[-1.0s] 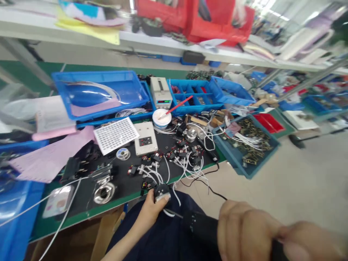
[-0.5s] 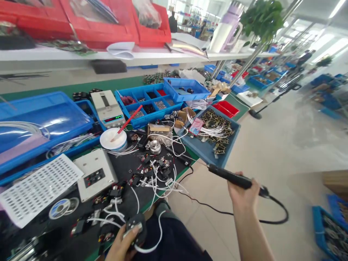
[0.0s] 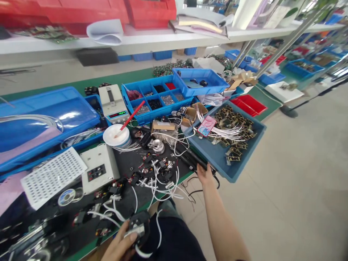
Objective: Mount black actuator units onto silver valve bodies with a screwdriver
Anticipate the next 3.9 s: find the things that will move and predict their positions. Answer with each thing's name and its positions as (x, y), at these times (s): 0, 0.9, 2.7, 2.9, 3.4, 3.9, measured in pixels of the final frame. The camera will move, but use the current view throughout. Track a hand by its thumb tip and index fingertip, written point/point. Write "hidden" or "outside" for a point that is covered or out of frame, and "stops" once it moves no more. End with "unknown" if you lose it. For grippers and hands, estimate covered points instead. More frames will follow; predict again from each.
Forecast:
black actuator with white cable: (139, 228) (137, 213) outside outside hidden outside
small silver valve body: hidden (144, 218) hidden outside outside outside
left hand: (135, 225)/(133, 217) (142, 206)/(140, 197) outside/(59, 260) outside unknown
right hand: (210, 160)/(205, 160) (144, 226)/(144, 213) unknown

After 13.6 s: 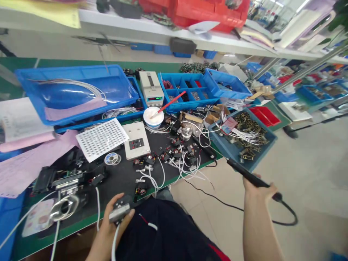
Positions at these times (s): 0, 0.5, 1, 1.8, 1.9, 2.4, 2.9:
black electric screwdriver: (253, 179) (215, 150) (214, 156) stops
black actuator with white cable: (121, 210) (137, 203) (125, 204) (92, 208) (107, 203) hidden hidden
small silver valve body: hidden hidden (116, 209) (99, 177) (78, 193) outside outside
left hand: (133, 207)/(122, 196) (149, 203)/(134, 189) (132, 212)/(129, 188) (94, 221)/(94, 199) (106, 211)/(108, 190) (94, 233)/(103, 218) (106, 198)/(111, 190)
right hand: (278, 176)/(266, 179) (231, 154)/(224, 153) (128, 210)/(121, 203) (119, 180)/(119, 172) (103, 186)/(102, 179) outside (63, 206)/(62, 204)

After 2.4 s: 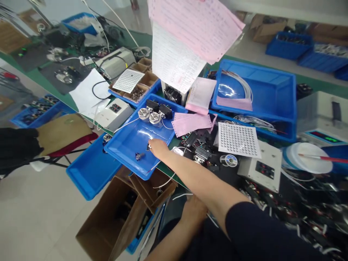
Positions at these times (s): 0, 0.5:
small silver valve body: (149, 146) (161, 150)
left hand: (207, 206)/(210, 199) (220, 188)/(223, 184)
right hand: (149, 148)/(149, 145) (219, 175)/(214, 171)

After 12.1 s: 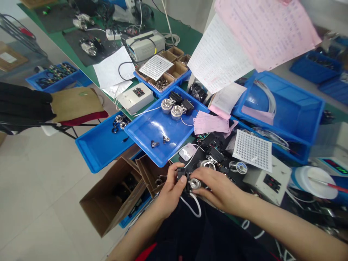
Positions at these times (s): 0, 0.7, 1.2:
black actuator with white cable: (182, 178) (181, 193) (205, 193)
small silver valve body: (195, 184) (174, 134) (187, 138)
left hand: (184, 177)/(183, 168) (186, 192)/(179, 178) (212, 194)/(202, 183)
right hand: (195, 191)/(189, 182) (170, 134)/(171, 132) (244, 191)/(242, 189)

